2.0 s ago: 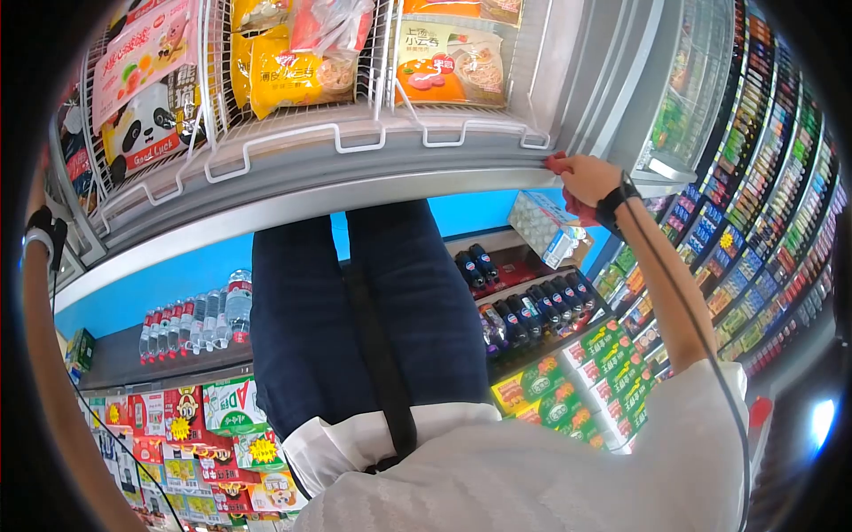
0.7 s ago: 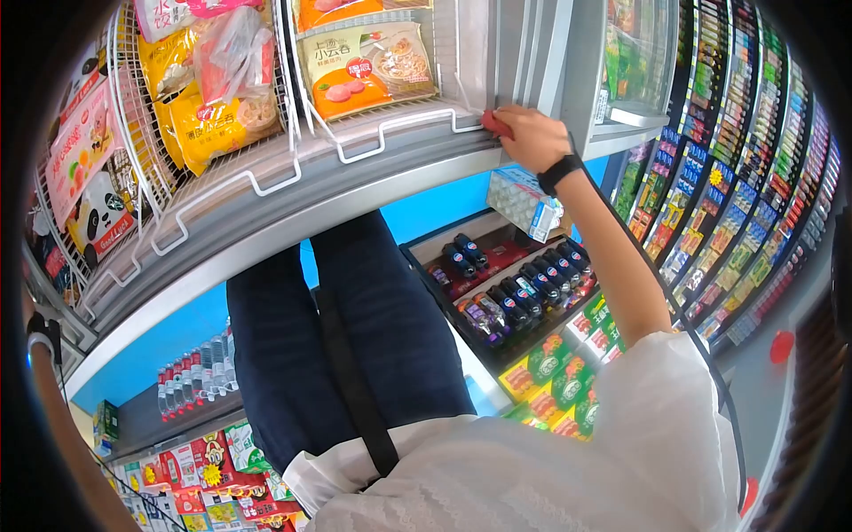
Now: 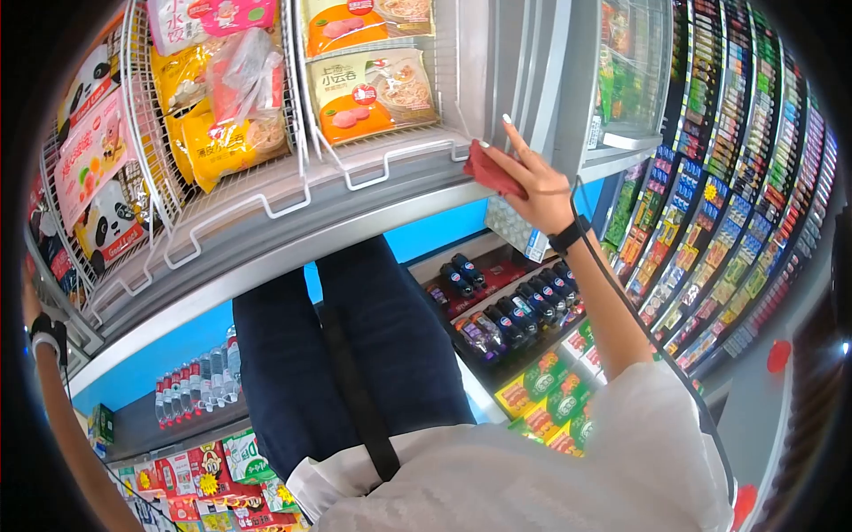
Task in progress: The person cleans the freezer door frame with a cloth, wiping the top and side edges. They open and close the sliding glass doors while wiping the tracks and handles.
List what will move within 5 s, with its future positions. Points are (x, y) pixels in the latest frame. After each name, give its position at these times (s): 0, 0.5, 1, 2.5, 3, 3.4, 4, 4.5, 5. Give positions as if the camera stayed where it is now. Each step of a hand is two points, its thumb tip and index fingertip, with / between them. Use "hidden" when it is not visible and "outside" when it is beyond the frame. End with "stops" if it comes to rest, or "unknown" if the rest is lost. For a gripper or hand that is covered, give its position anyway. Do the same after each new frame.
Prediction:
red cloth: (490, 170) (526, 182) (500, 139) (490, 152) (388, 176) (419, 165) (420, 166) (430, 162) (436, 162)
right hand: (512, 190)/(490, 150) (543, 197)/(536, 159) (511, 156)/(512, 136) (503, 164)/(496, 154) (411, 177)/(399, 172) (443, 166)/(425, 162) (447, 168)/(428, 163) (451, 168)/(432, 160) (455, 167)/(439, 161)

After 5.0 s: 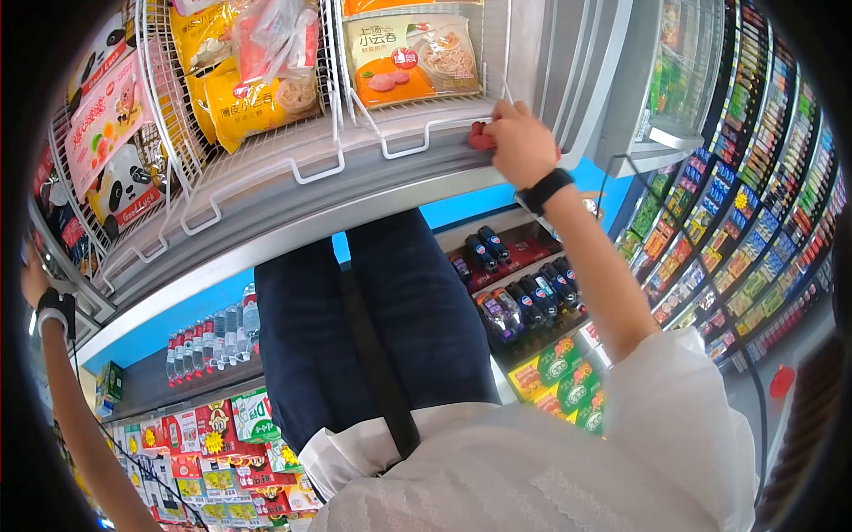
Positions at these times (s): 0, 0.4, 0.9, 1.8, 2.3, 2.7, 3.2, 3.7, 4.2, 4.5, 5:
red cloth: (482, 137) (516, 140) (528, 156) (355, 174) (375, 173) (215, 205) (271, 205) (272, 204) (244, 213) (299, 166) (268, 205)
right hand: (502, 144)/(485, 136) (523, 142)/(513, 132) (550, 143)/(521, 130) (385, 178)/(367, 171) (380, 180)/(361, 149) (245, 214)/(216, 194) (289, 197)/(279, 199) (294, 200)/(274, 197) (255, 204)/(256, 203) (311, 169)/(295, 160) (298, 203)/(276, 196)

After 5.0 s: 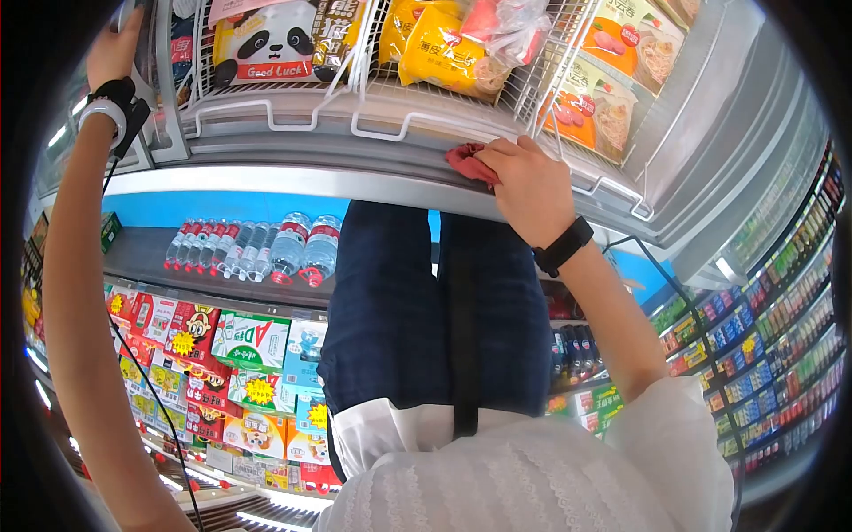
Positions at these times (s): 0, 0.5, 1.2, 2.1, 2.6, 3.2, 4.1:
red cloth: (470, 162) (559, 187) (487, 168) (469, 165) (511, 181) (533, 184) (477, 177)
right hand: (503, 179)/(484, 160) (580, 206)/(563, 183) (519, 186)/(493, 163) (507, 183)/(478, 155) (533, 195)/(513, 182) (534, 187)/(526, 170) (489, 172)/(470, 153)

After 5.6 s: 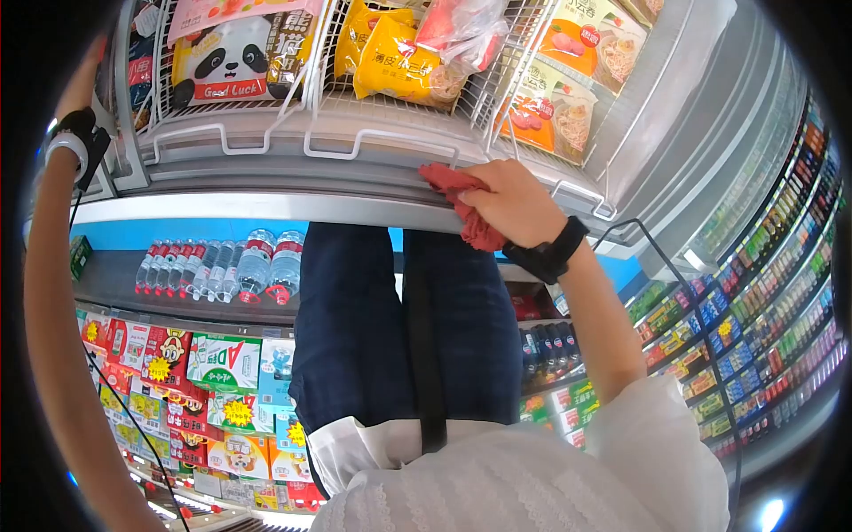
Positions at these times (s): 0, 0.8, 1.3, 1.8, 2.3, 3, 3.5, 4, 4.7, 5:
red cloth: (462, 199) (516, 163) (328, 158) (196, 180) (228, 180) (513, 174) (633, 249) (698, 267) (684, 234) (698, 230)
right hand: (467, 194)/(461, 193) (525, 140)/(497, 126) (326, 132)/(316, 125) (179, 170)/(181, 163) (220, 165)/(221, 162) (514, 173)/(489, 146) (656, 272)/(638, 222) (689, 256)/(708, 268) (670, 233)/(691, 243) (695, 225)/(706, 233)

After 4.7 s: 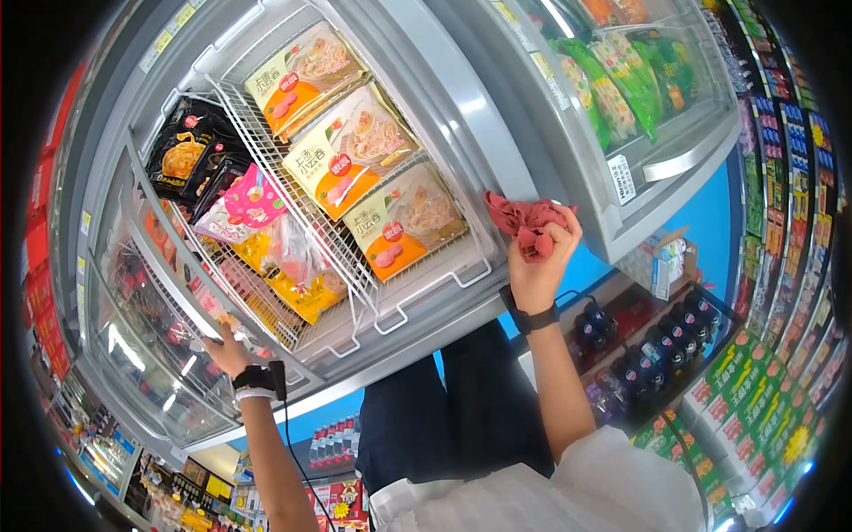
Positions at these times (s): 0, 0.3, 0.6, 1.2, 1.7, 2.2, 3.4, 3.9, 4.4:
red cloth: (528, 222) (517, 209) (455, 126) (377, 96) (372, 75) (258, 80) (117, 153) (101, 208) outside
sliding glass freezer door with handle: (157, 309) (151, 291) (142, 288) (146, 291) (137, 303) (121, 331) (116, 317) stops
left hand: (221, 322)/(220, 328) (209, 298)/(206, 298) (171, 225)/(162, 233) (161, 200)/(160, 213) (152, 215)/(152, 222) (129, 273)/(129, 280) stops
right hand: (517, 237)/(541, 223) (501, 214)/(546, 186) (448, 146)/(472, 107) (397, 105)/(387, 70) (376, 77)/(399, 54) (248, 73)/(274, 33) (122, 148)/(112, 146) (103, 192)/(99, 189) outside

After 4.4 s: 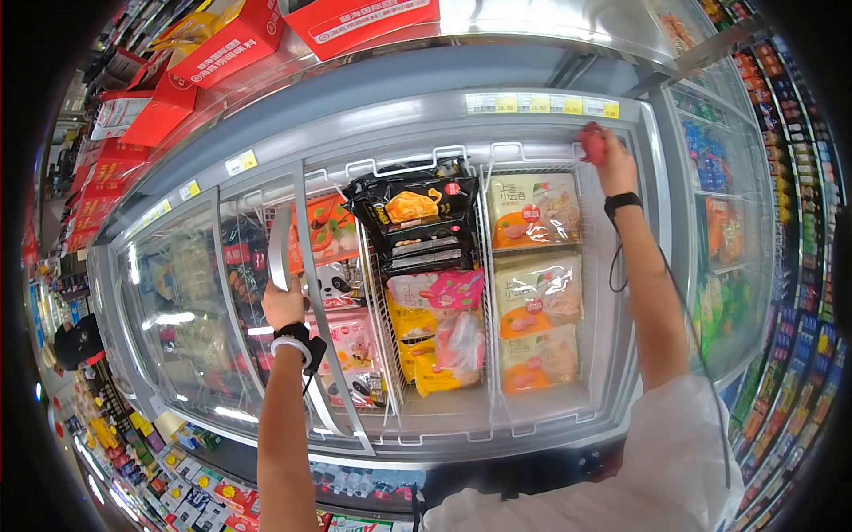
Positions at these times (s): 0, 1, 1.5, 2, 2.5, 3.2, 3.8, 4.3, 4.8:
red cloth: (592, 142) (552, 141) (562, 146) (581, 140) (581, 142) (615, 131) (616, 135) (620, 140) (614, 152)
sliding glass freezer door with handle: (237, 309) (241, 292) (238, 291) (236, 295) (238, 295) (237, 287) (236, 283) stops
right hand: (593, 149)/(596, 134) (571, 145)/(568, 134) (577, 146)/(573, 134) (591, 145)/(583, 127) (589, 147)/(584, 129) (622, 146)/(629, 136) (626, 145)/(628, 141) (629, 153)/(633, 145) (627, 160)/(631, 148)

